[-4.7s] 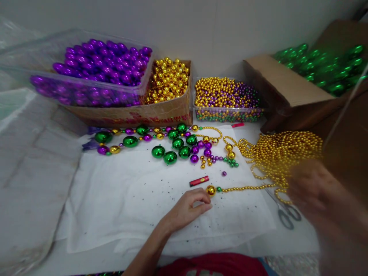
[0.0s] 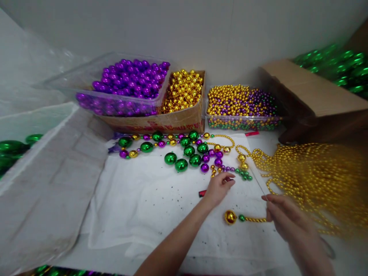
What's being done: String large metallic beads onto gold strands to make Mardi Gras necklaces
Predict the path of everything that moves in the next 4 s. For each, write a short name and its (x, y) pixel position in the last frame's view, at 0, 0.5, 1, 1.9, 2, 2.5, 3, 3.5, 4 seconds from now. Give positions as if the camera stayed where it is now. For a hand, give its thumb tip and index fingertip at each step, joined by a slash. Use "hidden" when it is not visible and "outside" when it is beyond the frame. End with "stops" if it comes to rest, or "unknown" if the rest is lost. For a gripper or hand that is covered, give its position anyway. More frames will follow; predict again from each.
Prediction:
long thin beading needle: (258, 184) (228, 197) (228, 199) (208, 169) (205, 169) (243, 156) (281, 142) (250, 176) (253, 173)
small purple bead: (222, 182) (206, 175) (206, 175) (222, 196) (213, 200) (204, 206) (205, 228) stops
left hand: (234, 182)/(235, 180) (205, 174)/(208, 170) (205, 176)/(206, 173) (216, 174)/(221, 175) (212, 174)/(217, 175) (207, 204)/(208, 207) (207, 213)/(206, 215) (198, 186)/(200, 183) (199, 182)/(201, 182)
right hand: (268, 203)/(263, 199) (254, 221)/(243, 215) (250, 224)/(242, 217) (226, 185)/(223, 187) (227, 185)/(224, 188) (281, 166)/(277, 170) (280, 183)/(279, 182) (260, 195)/(256, 190) (260, 193)/(256, 190)

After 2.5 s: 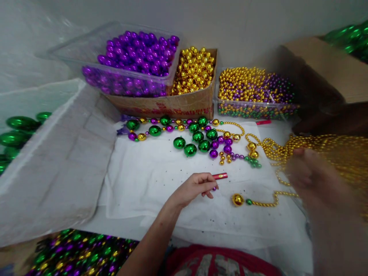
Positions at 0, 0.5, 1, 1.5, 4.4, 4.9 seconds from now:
long thin beading needle: (259, 141) (301, 129) (261, 163) (265, 159) hidden (266, 164)
small purple bead: (214, 188) (214, 207) stops
large green bead: (204, 146) (204, 146) (204, 146) (204, 146) (203, 154) (209, 154)
left hand: (218, 186)/(218, 189) (216, 194)/(214, 196) (207, 169)/(209, 167) (208, 166)/(210, 166) (199, 153)/(200, 154) (202, 153)/(205, 153)
right hand: (303, 151)/(297, 155) (294, 170)/(292, 168) (271, 180)/(265, 177) (272, 179)/(266, 176) unknown

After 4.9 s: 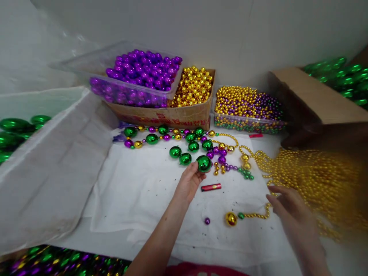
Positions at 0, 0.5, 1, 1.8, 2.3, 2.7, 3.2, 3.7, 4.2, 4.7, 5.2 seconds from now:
long thin beading needle: (257, 175) (275, 190) (249, 187) (225, 180) (222, 180) (223, 179) (222, 178) (214, 173) (200, 174) (227, 152) (286, 139)
large green bead: (204, 164) (206, 163) (208, 167) (213, 172) (214, 175) (214, 174) (214, 174) (214, 172) (209, 182) (221, 182) (201, 206)
left hand: (197, 163)/(199, 162) (199, 161)/(203, 161) (202, 164)/(206, 165) (208, 170)/(207, 172) (209, 170)/(210, 174) (210, 170)/(209, 176) (209, 170)/(209, 176) (207, 171)/(209, 167) (196, 162)/(206, 163) (231, 195)/(230, 172) (200, 193)/(198, 197)
right hand: (269, 194)/(269, 189) (299, 199)/(295, 205) (300, 200)/(286, 195) (246, 192)/(237, 184) (239, 191)/(228, 185) (237, 190)/(225, 183) (235, 189)/(224, 182) (226, 182)/(220, 180) (219, 190)/(218, 175) (239, 168)/(237, 171) (288, 171)/(288, 176)

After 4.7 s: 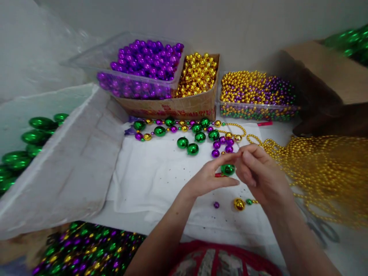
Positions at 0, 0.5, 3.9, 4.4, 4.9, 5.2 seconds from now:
long thin beading needle: (233, 138) (299, 124) hidden (241, 167) (243, 168) (237, 167)
large green bead: (228, 168) (207, 188) (208, 191) stops
small gold bead: hidden (223, 161) (216, 163) stops
left hand: (238, 181)/(237, 159) (208, 180)/(206, 184) (215, 164)/(216, 161) stops
right hand: (246, 153)/(244, 157) (299, 157)/(299, 162) unknown

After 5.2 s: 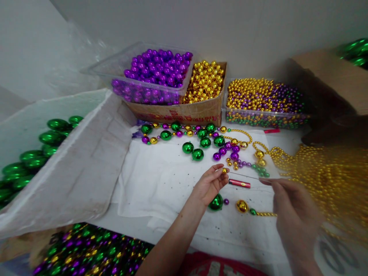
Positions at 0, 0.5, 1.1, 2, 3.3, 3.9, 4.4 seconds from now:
long thin beading needle: (245, 176) (231, 178) (242, 170) (239, 178) (231, 178) (227, 176) (227, 178)
small gold bead: (224, 171) (230, 182) (239, 201) stops
medium purple bead: (217, 156) (217, 156) (219, 156) (215, 165) (216, 167) (217, 169) (218, 171)
left hand: (224, 171)/(224, 166) (239, 175)/(240, 177) (224, 158)/(222, 153) (211, 162)/(217, 164) (212, 165)/(219, 167) (213, 165)/(221, 169) (213, 167)/(221, 170)
right hand: (273, 184)/(269, 182) (240, 186)/(236, 180) (260, 178)/(257, 176) (274, 195)/(269, 190) (255, 196)/(247, 188) (239, 190)/(232, 187) (233, 190)/(228, 186)

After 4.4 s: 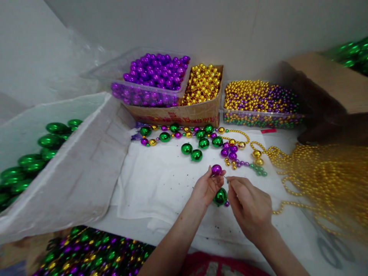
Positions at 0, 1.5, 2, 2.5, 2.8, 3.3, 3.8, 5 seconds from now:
long thin beading needle: (224, 176) hidden (228, 172) (221, 170) (221, 170) (226, 151) (310, 112) (268, 173)
medium purple bead: (216, 170) (211, 163) (212, 164) (212, 165) (215, 165) (238, 159) (234, 195) hidden
left hand: (212, 167)/(220, 170) (207, 161)/(212, 161) (207, 162)/(212, 163) (207, 162)/(212, 163) (210, 163)/(215, 162) (232, 152)/(241, 149) (240, 192)/(243, 190) (263, 176)/(266, 176)

